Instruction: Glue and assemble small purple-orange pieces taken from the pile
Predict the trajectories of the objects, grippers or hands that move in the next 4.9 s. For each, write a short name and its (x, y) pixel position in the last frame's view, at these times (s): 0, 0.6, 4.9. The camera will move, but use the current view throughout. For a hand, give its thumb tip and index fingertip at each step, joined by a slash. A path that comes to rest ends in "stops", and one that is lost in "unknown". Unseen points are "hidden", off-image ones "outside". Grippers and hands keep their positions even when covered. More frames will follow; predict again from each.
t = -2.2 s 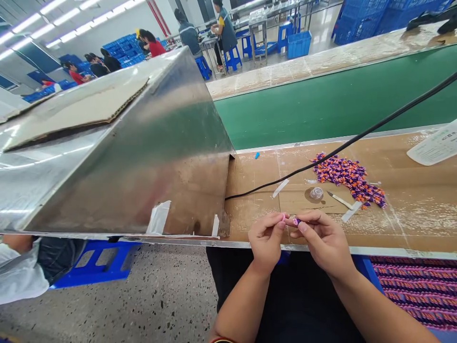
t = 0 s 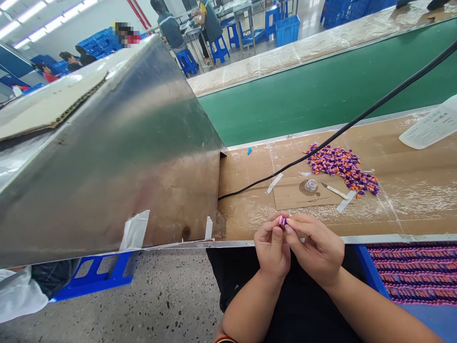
small purple-orange piece: (284, 221) (317, 211) hidden
small pink plastic piece: (281, 220) (314, 210) hidden
left hand: (278, 227)/(282, 223) (249, 244)/(255, 235) unknown
right hand: (289, 224)/(284, 225) (321, 211)/(314, 214) (335, 162)/(332, 164)

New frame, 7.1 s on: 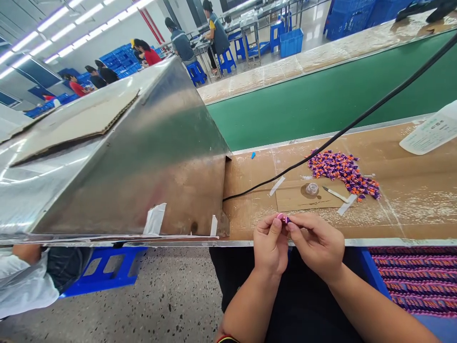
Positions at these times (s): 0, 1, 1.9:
left hand: (281, 221)/(280, 218) (283, 224)/(281, 223) (285, 228)/(287, 225)

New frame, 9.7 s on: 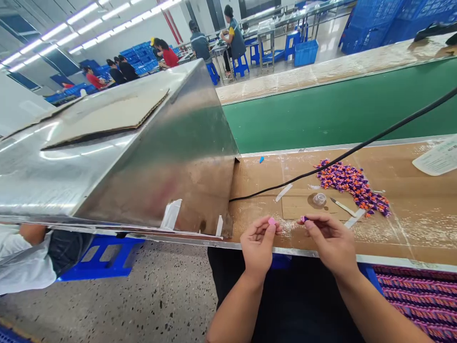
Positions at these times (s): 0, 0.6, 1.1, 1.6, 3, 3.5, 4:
small purple-orange piece: (303, 220) (308, 228) (305, 225) (303, 226) (296, 227) (299, 227) (301, 228)
small pink plastic piece: (271, 221) (292, 224) (292, 223) (288, 221) (293, 226) (296, 226) (298, 227)
left hand: (272, 221)/(272, 218) (291, 226)/(289, 222) (294, 223)/(293, 223) (290, 224)/(287, 223) (292, 230)/(292, 229) (294, 246)/(295, 228) (295, 245)/(301, 229)
right hand: (304, 220)/(302, 219) (311, 230)/(307, 228) (309, 227)/(304, 225) (306, 228)/(303, 228) (300, 230)/(296, 230) (302, 231)/(299, 232) (304, 231)/(300, 233)

